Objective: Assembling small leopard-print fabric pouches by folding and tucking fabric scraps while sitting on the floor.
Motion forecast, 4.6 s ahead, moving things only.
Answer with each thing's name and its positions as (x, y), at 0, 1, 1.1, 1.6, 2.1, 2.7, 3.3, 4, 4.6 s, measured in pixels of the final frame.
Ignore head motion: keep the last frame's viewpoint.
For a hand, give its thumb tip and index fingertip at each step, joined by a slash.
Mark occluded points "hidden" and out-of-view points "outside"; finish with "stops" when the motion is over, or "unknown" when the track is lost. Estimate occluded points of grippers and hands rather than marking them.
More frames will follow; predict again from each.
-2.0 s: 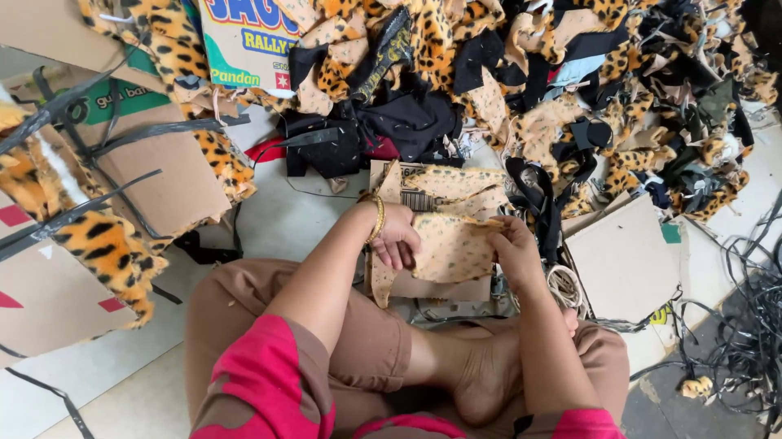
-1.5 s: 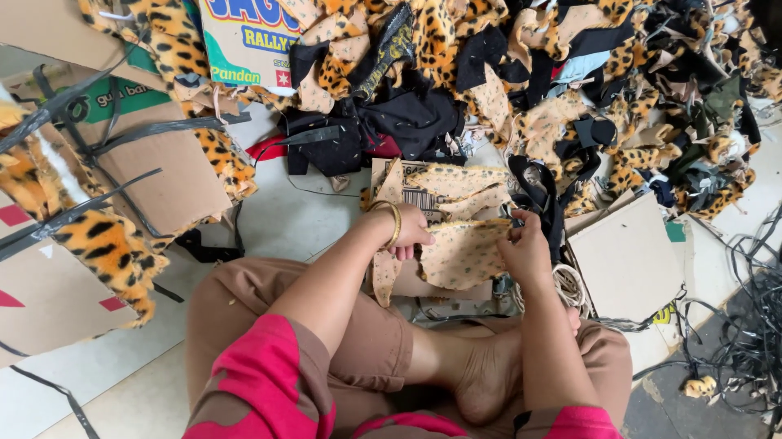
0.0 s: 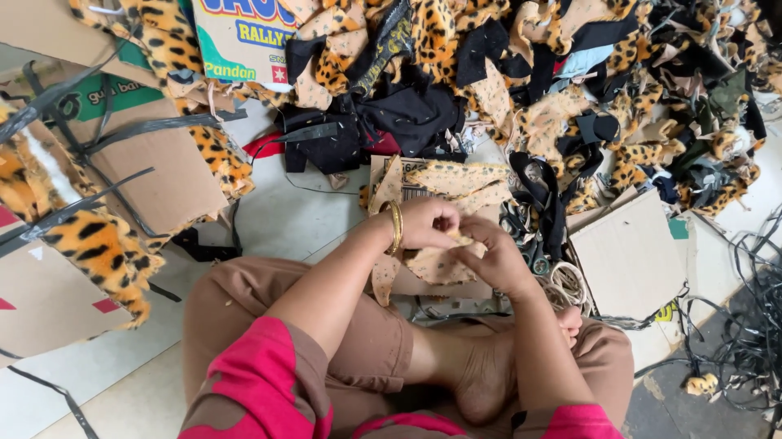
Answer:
broad rounded leopard fabric scrap with beige backing: (442, 260) (482, 245) (484, 244) (477, 249) (468, 253) (432, 241) stops
long narrow leopard fabric scrap: (494, 94) (494, 94) (494, 94) (494, 94) (494, 94) (494, 94) (494, 107) (435, 191) (429, 224)
left hand: (454, 246)/(453, 235) (441, 248)/(449, 235) (441, 248)/(450, 236) (444, 260)/(449, 250) (439, 257)/(442, 253) (445, 203)/(447, 187) (440, 195)/(442, 178) (449, 160)/(451, 175) (449, 226)/(426, 200)
right hand: (445, 252)/(450, 238) (503, 244)/(516, 216) (505, 244)/(514, 216) (505, 250)/(510, 224) (473, 239)/(480, 217) (469, 172)/(474, 146) (506, 108)/(503, 95) (438, 232)/(410, 212) (426, 258)/(437, 241)

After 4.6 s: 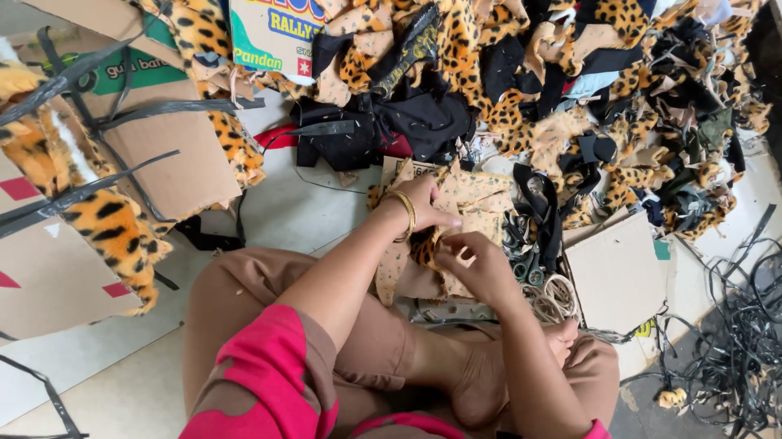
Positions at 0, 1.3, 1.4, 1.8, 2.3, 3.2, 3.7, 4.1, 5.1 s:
left hand: (459, 229)/(435, 202) (416, 175)/(422, 167) (422, 179)/(426, 170) (423, 188)/(425, 172) (420, 188)/(427, 166) (422, 187)/(436, 173) (411, 184)/(419, 172) (408, 178)/(416, 168) (424, 170)/(427, 154)
right hand: (434, 259)/(444, 242) (443, 292)/(443, 285) (443, 293)/(439, 284) (451, 291)/(446, 284) (448, 280)/(442, 259) (452, 272)/(449, 256) (452, 272)/(444, 261) (460, 270)/(449, 259) (446, 258)/(442, 246)

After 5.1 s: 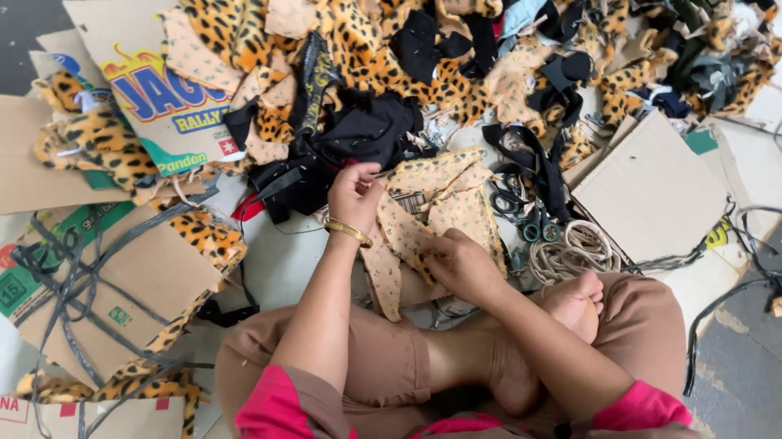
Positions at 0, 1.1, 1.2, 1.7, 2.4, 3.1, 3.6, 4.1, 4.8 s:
black fabric strip with gold lettering: (313, 85) (335, 124) (335, 122) (365, 141) stops
small leopard fabric scrap: hidden hidden hidden hidden (307, 154) (269, 163) (312, 212) stops
wide rectangular leopard fabric scrap with beige backing: hidden hidden hidden hidden hidden (393, 113) (419, 229) (423, 216) (421, 201)
left hand: (383, 183)/(378, 167) (333, 156)/(296, 152) (331, 158)/(301, 150) (316, 152)/(314, 141) (278, 154)/(263, 134) (293, 145)/(229, 132) (412, 231)/(412, 202) (395, 203)/(384, 167) (391, 208)/(381, 173)
right hand: (430, 260)/(424, 249) (372, 118)/(360, 114) (380, 101)/(357, 89) (364, 107)/(339, 83) (358, 115)/(343, 85) (418, 105)/(417, 79) (443, 203)/(448, 176) (464, 210)/(459, 201) (444, 219)/(470, 181)

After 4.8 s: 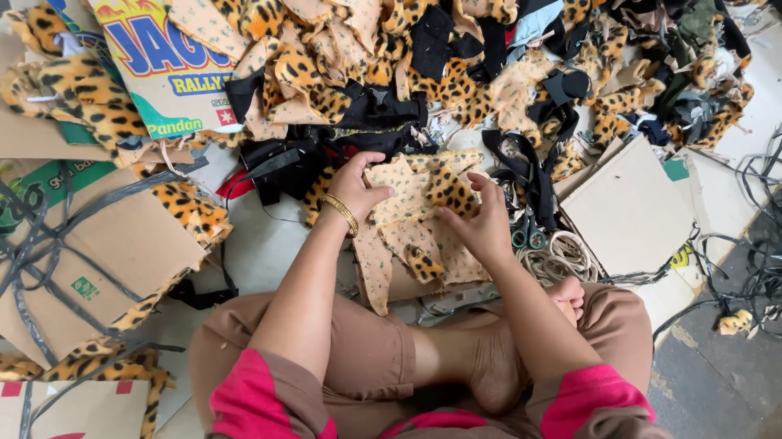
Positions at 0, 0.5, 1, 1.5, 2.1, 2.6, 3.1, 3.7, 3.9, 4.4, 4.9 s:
long narrow leopard fabric scrap: (414, 250) (414, 250) (414, 250) (413, 249) (468, 249) (456, 266) stops
wide rectangular leopard fabric scrap with beige backing: (420, 193) (428, 204) (421, 193) (415, 192) (414, 194) (413, 198) (427, 232) (409, 216) (404, 203) (443, 230) (414, 211)
left hand: (390, 196)/(383, 160) (383, 208)/(396, 171) (374, 195)/(391, 159) (381, 195)/(391, 159) (375, 200)/(386, 167) (378, 208)/(382, 174) (401, 245)/(389, 239) (410, 191)/(409, 179) (380, 171)/(379, 154) (436, 238)/(431, 194) (409, 181)/(405, 163)
right hand: (442, 212)/(470, 178) (478, 195)/(477, 188) (457, 199)/(457, 198) (419, 255)/(435, 249) (468, 209)/(458, 212) (443, 199)/(485, 173) (456, 186)/(454, 184) (410, 233)/(422, 193) (425, 241)/(427, 209) (445, 213)/(443, 182) (435, 236)/(422, 206)

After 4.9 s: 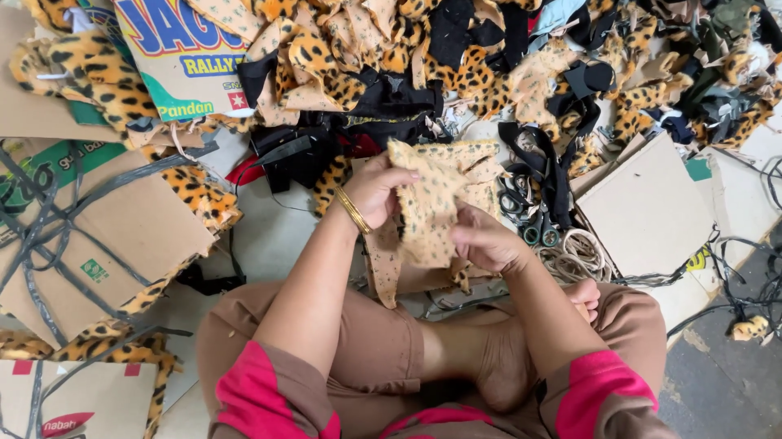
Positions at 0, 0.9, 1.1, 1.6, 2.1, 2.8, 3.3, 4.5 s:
long narrow leopard fabric scrap: (464, 272) (464, 272) (464, 272) (464, 272) (464, 272) (483, 220) (450, 207) (458, 163)
wide rectangular leopard fabric scrap with beige backing: (426, 207) (407, 234) (407, 233) (424, 225) (422, 232) stops
left hand: (422, 175)/(418, 156) (390, 191)/(413, 184) (390, 188)/(407, 188) (402, 182)/(422, 173) (417, 196)/(432, 171) (461, 228)/(462, 175) (439, 232)/(464, 169) (370, 166)/(364, 147)
right hand: (448, 234)/(435, 202) (422, 272)/(440, 206) (430, 267)/(427, 210) (444, 270)/(428, 250) (435, 263)/(434, 246) (477, 235)/(473, 223) (447, 222)/(453, 220) (476, 185)/(488, 164)

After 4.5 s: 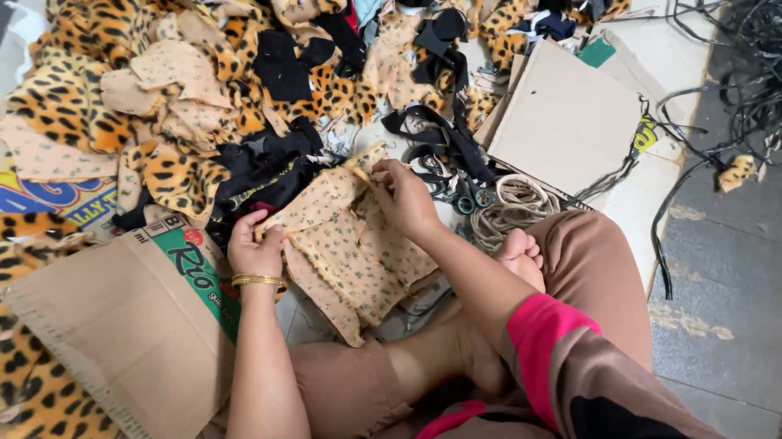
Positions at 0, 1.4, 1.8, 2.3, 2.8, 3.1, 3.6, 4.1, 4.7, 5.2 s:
long narrow leopard fabric scrap: (318, 200) (310, 210) (276, 230) stops
cardboard sheet with green Rio stripe: (134, 323) (134, 323) (134, 323) (134, 323) (136, 336) (122, 349) (80, 295) (14, 282) (483, 36) (483, 112)
bunch of furry leopard-print fabric: hidden outside outside outside outside outside outside outside (163, 325) (175, 319)
left hand: (278, 227)/(264, 214) (328, 244)/(320, 219) (254, 220)/(229, 200) (291, 222)/(266, 196) (215, 216)/(164, 193) (212, 242)/(155, 210) (137, 297)/(89, 247) (7, 321)/outside (209, 259)/(173, 252) (215, 290)/(136, 249)
right hand: (377, 192)/(376, 169) (342, 237)/(336, 211) (324, 271)/(325, 258) (274, 317)/(276, 303) (225, 317)/(231, 311) (218, 298)/(214, 310) (128, 275)/(163, 220) (256, 222)/(254, 213) (492, 107)/(481, 116) (367, 174)/(366, 165)

